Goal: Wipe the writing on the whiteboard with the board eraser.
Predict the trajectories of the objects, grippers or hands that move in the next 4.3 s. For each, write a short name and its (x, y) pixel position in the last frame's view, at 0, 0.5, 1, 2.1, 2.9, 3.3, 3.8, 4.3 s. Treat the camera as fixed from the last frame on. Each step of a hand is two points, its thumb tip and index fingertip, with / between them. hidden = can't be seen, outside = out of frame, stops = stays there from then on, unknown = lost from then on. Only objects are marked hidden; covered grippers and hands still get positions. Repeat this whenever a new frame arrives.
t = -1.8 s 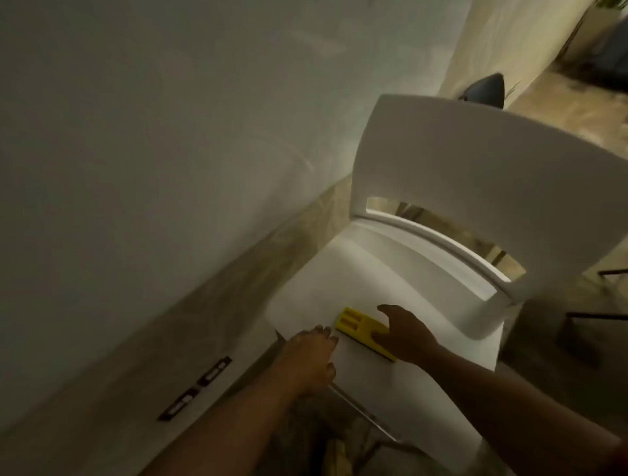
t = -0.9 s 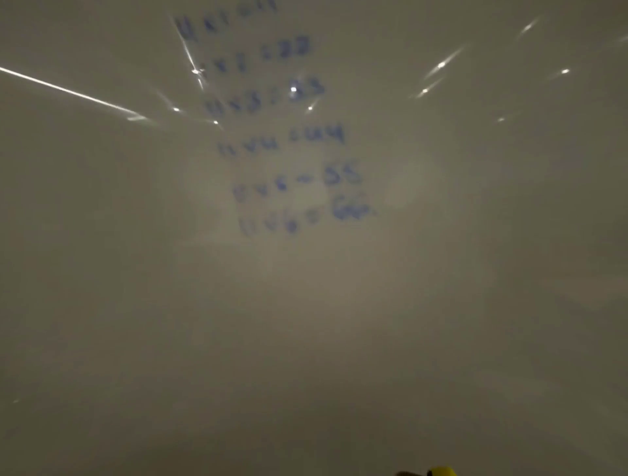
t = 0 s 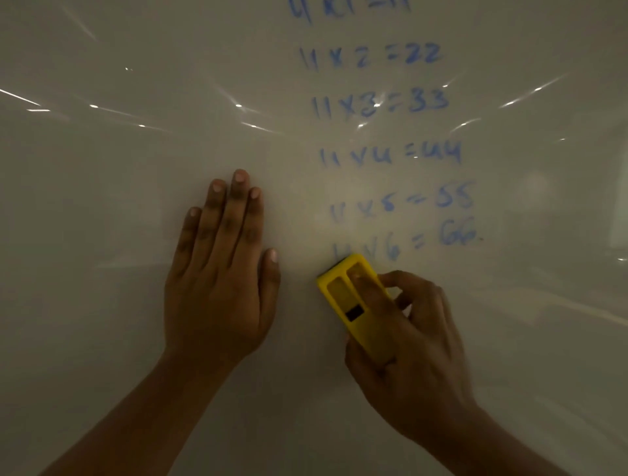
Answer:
yellow board eraser: (371, 321) (393, 288) (408, 281) (490, 270) (475, 313) (445, 244) (409, 238) (366, 252)
right hand: (356, 331)/(364, 265) (359, 294)/(382, 245) (379, 288)/(405, 236) (447, 279)/(470, 247) (451, 316)/(473, 281) (424, 261)/(441, 215) (382, 255)/(391, 198) (345, 268)/(357, 220)

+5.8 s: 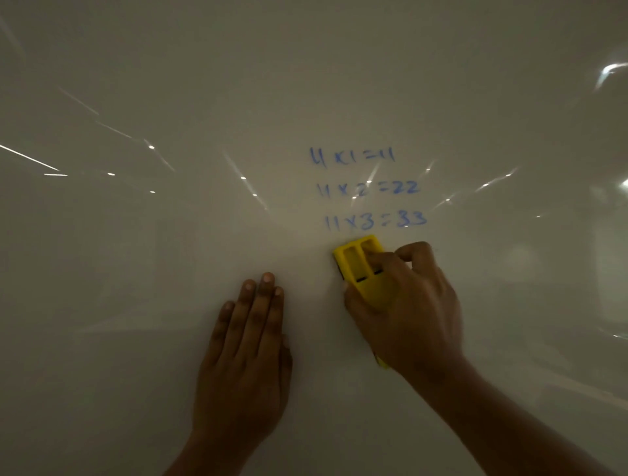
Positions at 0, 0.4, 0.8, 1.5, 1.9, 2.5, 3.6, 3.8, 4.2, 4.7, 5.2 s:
yellow board eraser: (374, 290) (465, 291) (443, 291) (353, 253) (347, 249) (394, 262) (385, 217) (320, 236) (311, 238) (349, 187) (313, 196)
left hand: (275, 335)/(269, 290) (275, 336)/(267, 289) (275, 335)/(268, 291) (276, 339)/(271, 293) (275, 339)/(270, 293) (277, 337)/(268, 287) (245, 276)/(215, 223) (249, 276)/(217, 224) (248, 275)/(217, 223) (246, 277)/(216, 223) (243, 278)/(214, 225)
right hand: (348, 288)/(369, 261) (441, 276)/(466, 260) (421, 277)/(442, 263) (327, 255)/(347, 222) (325, 253)/(346, 222) (386, 265)/(406, 230) (368, 211)/(399, 182) (305, 251)/(322, 204) (296, 256)/(310, 210) (334, 198)/(352, 162) (300, 208)/(300, 163)

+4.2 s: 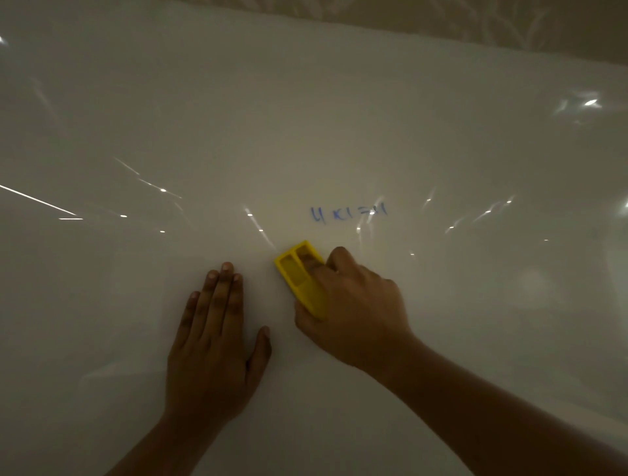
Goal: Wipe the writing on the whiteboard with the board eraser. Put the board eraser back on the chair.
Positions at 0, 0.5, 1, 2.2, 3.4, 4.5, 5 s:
yellow board eraser: (313, 290) (346, 240) (314, 250) (316, 348) (478, 405) outside hidden
left hand: (257, 325)/(229, 277) (255, 327)/(228, 277) (252, 328)/(226, 280) (233, 336)/(227, 292) (235, 335)/(229, 288) outside unknown
right hand: (300, 307)/(311, 263) (333, 251)/(348, 218) (303, 262)/(302, 221) (318, 368)/(297, 330) (471, 423)/(466, 398) outside unknown

